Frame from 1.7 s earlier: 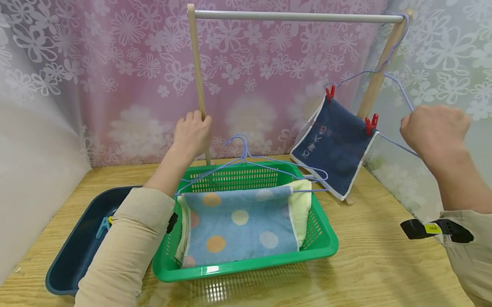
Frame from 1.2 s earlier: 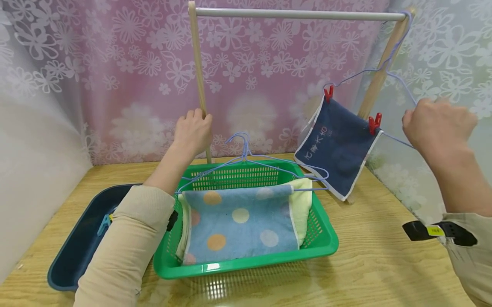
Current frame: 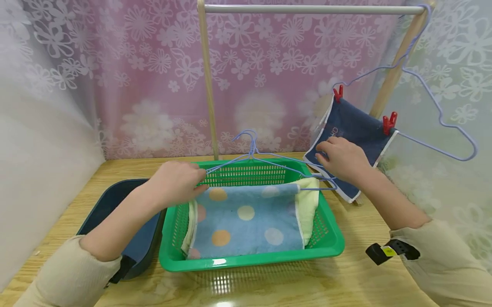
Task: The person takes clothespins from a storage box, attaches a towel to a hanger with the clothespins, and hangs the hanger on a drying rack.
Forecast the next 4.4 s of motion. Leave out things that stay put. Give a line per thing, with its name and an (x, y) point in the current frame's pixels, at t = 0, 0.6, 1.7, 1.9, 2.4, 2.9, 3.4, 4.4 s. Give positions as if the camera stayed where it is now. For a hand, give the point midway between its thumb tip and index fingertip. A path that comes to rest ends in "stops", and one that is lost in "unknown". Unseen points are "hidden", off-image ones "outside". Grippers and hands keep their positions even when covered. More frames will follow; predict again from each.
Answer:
left hand: (204, 190) (185, 223) (183, 232) stops
right hand: (322, 155) (307, 172) (308, 178) (309, 178) (308, 176) (310, 177) stops

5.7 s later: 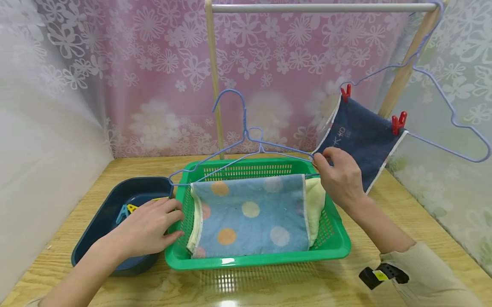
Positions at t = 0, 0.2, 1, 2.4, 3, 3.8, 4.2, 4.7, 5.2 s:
blue wire hanger: (248, 145) (249, 142) (256, 124) (283, 100) (291, 91) (300, 88) stops
light blue polka-dot towel: (250, 216) (250, 215) (248, 209) (252, 200) (256, 198) (260, 194) stops
yellow clothespin: (159, 199) (159, 199) (159, 199) (159, 199) (159, 199) (160, 202) (158, 201) (155, 197) (151, 184)
left hand: (189, 229) (189, 229) (187, 226) (149, 184) (161, 193) (164, 205) (163, 202) (161, 192) (160, 179)
right hand: (322, 156) (326, 155) (333, 144) (349, 131) (359, 126) (366, 123) stops

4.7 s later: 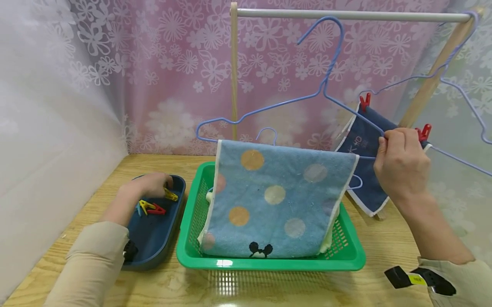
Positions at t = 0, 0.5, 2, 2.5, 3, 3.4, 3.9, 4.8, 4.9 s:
blue wire hanger: (322, 96) (320, 96) (314, 97) (314, 98) (313, 99) (312, 99) (312, 100) (306, 104) (306, 103)
yellow clothespin: (171, 195) (168, 183) (169, 156) (187, 150) (206, 143) (221, 152) (221, 148) (222, 141) (222, 140)
left hand: (175, 190) (174, 178) (180, 155) (193, 148) (212, 139) (224, 144) (228, 150) (232, 146) (232, 145)

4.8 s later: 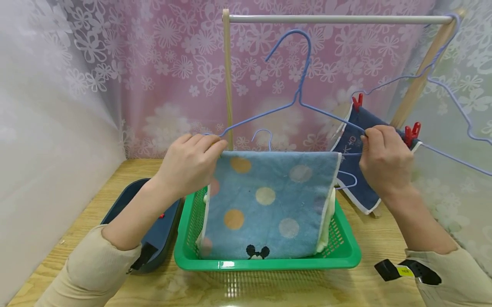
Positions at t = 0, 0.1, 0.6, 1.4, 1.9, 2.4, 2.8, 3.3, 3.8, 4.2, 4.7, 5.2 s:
yellow clothespin: (214, 143) (214, 142) (217, 145) (217, 147) (219, 149) (219, 152) (220, 154) stops
red clothespin: (161, 216) (161, 216) (161, 216) (161, 216) (161, 216) (161, 216) (161, 216) (161, 216) (156, 212) (159, 208) (163, 202) (163, 199)
left hand: (226, 148) (226, 147) (211, 146) (162, 160) (153, 169) (160, 179) (161, 189) (165, 206) (165, 207) (166, 206) (167, 203) (168, 201)
right hand: (371, 133) (371, 133) (373, 133) (371, 135) (370, 137) (368, 139) (366, 141) stops

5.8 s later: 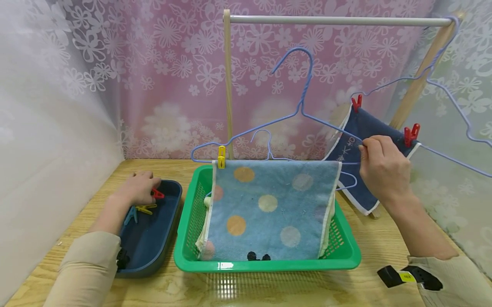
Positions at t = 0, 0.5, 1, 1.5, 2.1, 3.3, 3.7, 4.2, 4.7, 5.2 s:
blue wire hanger: (300, 115) (298, 114) (297, 111) (294, 108) (293, 108) stops
yellow clothespin: (221, 157) (220, 156) (220, 154) (219, 149) (219, 148) (218, 150) (219, 148) (219, 145) (218, 151) (218, 151)
red clothespin: (158, 194) (155, 184) (155, 172) (162, 162) (170, 152) (237, 152) (255, 141) (277, 140) (302, 156) (322, 156)
left hand: (162, 196) (159, 186) (162, 174) (167, 162) (176, 153) (244, 151) (264, 143) (287, 141) (314, 146) (332, 153)

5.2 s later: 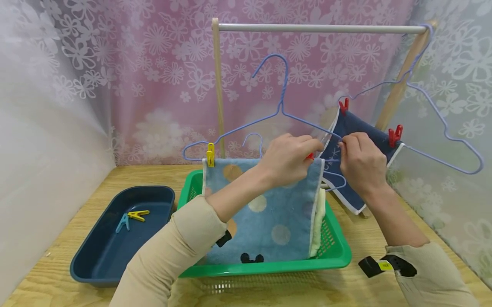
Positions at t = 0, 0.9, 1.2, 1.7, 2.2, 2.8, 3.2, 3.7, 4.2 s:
blue wire hanger: (281, 114) (282, 114) (283, 114) (282, 114) (284, 111) (290, 102) (303, 90) (337, 71) (368, 57)
light blue polka-dot towel: (259, 210) (260, 211) (260, 209) (261, 209) (262, 209) (262, 205) (266, 196) (279, 183) (299, 169)
yellow clothespin: (211, 154) (209, 156) (210, 154) (211, 152) (211, 150) (213, 144) (220, 128) (240, 108) (263, 92)
red clothespin: (311, 157) hidden hidden hidden hidden (322, 151) (333, 144) (359, 132) (386, 122)
left hand: (320, 153) (325, 159) (321, 160) (321, 158) (324, 160) (289, 164) (249, 161) (219, 142) (209, 124)
right hand: (348, 142) (349, 141) (349, 141) (349, 142) (352, 141) (363, 133) (380, 128) (416, 120) (449, 109)

